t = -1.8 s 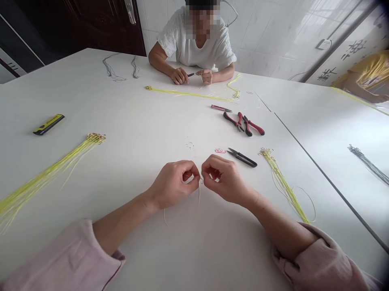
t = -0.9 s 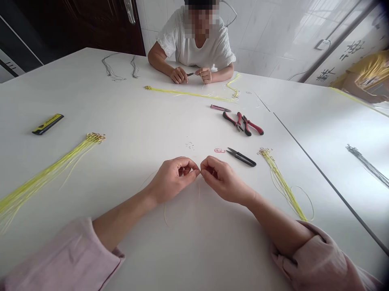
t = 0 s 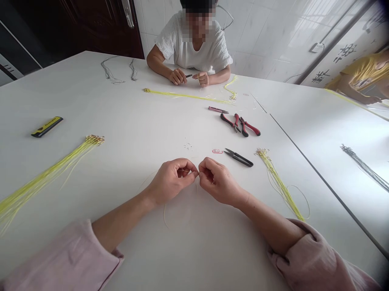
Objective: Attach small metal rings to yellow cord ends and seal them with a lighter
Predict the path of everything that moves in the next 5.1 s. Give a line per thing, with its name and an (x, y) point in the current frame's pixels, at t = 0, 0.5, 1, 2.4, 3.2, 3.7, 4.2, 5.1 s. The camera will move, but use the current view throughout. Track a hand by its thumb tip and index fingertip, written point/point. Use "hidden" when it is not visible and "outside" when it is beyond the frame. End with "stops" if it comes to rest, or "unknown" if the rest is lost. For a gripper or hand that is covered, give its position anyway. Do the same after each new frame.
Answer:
red lighter: hidden hidden hidden (216, 172) (210, 171) (210, 173) (209, 175) (208, 178)
single yellow cord with metal ring: (198, 175) (196, 168) (197, 173) (196, 171) (196, 165) (202, 175) stops
left hand: (197, 173)/(196, 177) (193, 165)/(192, 171) (194, 170)/(192, 175) (195, 167)/(193, 173) (193, 165)/(189, 172) (200, 173)/(187, 183) (202, 177)/(189, 185) (202, 177)/(188, 184)
right hand: (203, 177)/(207, 177) (200, 169)/(203, 175) (200, 172)/(203, 175) (212, 159)/(212, 163) (211, 167)/(210, 169) (211, 157)/(208, 178) (208, 162)/(208, 179) (207, 167)/(209, 181)

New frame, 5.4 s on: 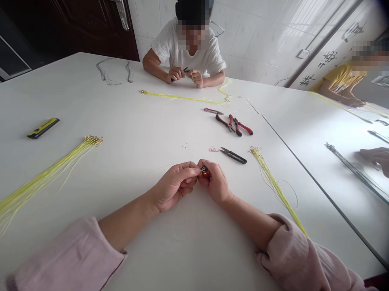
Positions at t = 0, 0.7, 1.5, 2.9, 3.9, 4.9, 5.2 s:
red lighter: (206, 173) (205, 172) (211, 161) (219, 161) hidden (224, 165) (224, 165)
single yellow cord with metal ring: (201, 171) (201, 171) (194, 165) (192, 165) (165, 144) (103, 205) (120, 199)
left hand: (200, 171)/(188, 179) (200, 170)/(189, 178) (193, 167)/(190, 172) (192, 164)/(191, 170) (159, 142)/(156, 149) (97, 215)/(94, 215) (116, 204)/(114, 205)
right hand: (205, 163)/(206, 176) (204, 163)/(205, 176) (197, 163)/(200, 168) (216, 162)/(216, 159) (174, 152)/(171, 153) (165, 173)/(163, 172) (160, 173)/(162, 174)

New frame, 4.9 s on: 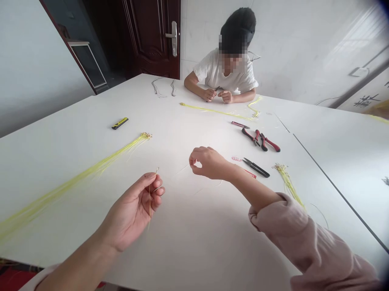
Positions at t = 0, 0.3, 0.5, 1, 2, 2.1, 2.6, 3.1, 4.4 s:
single yellow cord with metal ring: (156, 176) (163, 177) (172, 181) (176, 165) (226, 191) (225, 188) (219, 178) stops
left hand: (157, 178)/(155, 178) (166, 176)/(165, 177) (175, 178)/(175, 177) (180, 157)/(179, 158) (223, 187)/(216, 194) (221, 184)/(215, 191) (216, 176)/(214, 183) (214, 177)/(212, 184) (217, 179)/(212, 187)
right hand: (195, 167)/(193, 166) (189, 168)/(191, 169) (192, 171)/(191, 170) (211, 194)/(210, 192) (230, 179)/(223, 176) (229, 178)/(223, 178) (227, 182)/(224, 183) (224, 183)/(223, 184) (223, 187)/(217, 176)

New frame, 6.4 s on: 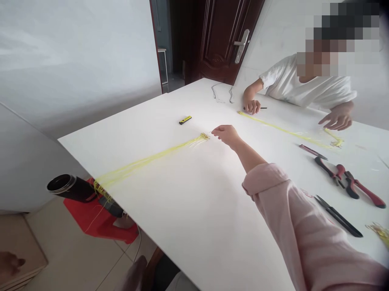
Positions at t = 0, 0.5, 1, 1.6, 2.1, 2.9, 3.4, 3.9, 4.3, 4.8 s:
large bundle of yellow cords with metal rings: (152, 158) (152, 158) (152, 159) (156, 166) (153, 167) (246, 140) stops
right hand: (212, 134)/(213, 135) (210, 137)/(210, 136) (196, 143)/(191, 141) (202, 139)/(200, 142) (206, 138)/(204, 140) (211, 130)/(208, 130) outside outside (377, 224)/(375, 224) outside

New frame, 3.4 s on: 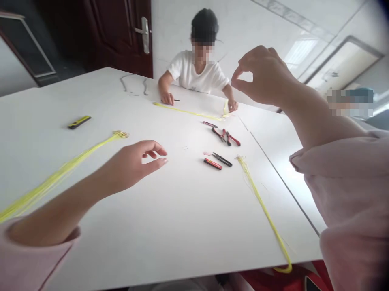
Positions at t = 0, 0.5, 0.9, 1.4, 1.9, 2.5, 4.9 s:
single yellow cord with metal ring: hidden hidden hidden (245, 158) (245, 155) (255, 155) hidden
left hand: (165, 159)/(160, 156) (186, 148)/(184, 146) (187, 148)/(186, 146) (188, 149)/(187, 147) (189, 148)/(187, 148) (189, 149)/(187, 148) (184, 146)/(183, 145)
right hand: (231, 84)/(231, 84) (245, 157)/(243, 158) (239, 158)/(239, 158) (249, 157)/(248, 159) (247, 155)/(246, 155) (254, 155)/(256, 154) unknown

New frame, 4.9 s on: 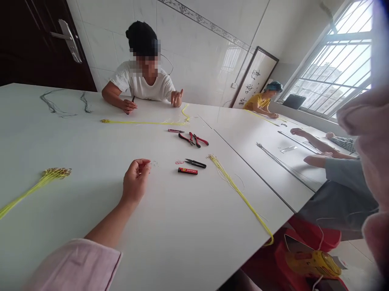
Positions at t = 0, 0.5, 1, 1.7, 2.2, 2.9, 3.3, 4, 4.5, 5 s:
single yellow cord with metal ring: hidden (157, 165) (165, 169) (162, 171) stops
left hand: (150, 165)/(150, 163) (140, 160)/(149, 162) (163, 170)/(164, 172) (161, 169)/(161, 173) (161, 173)/(158, 178) (161, 174)/(159, 178) (162, 174)/(160, 179) (166, 174)/(165, 177) stops

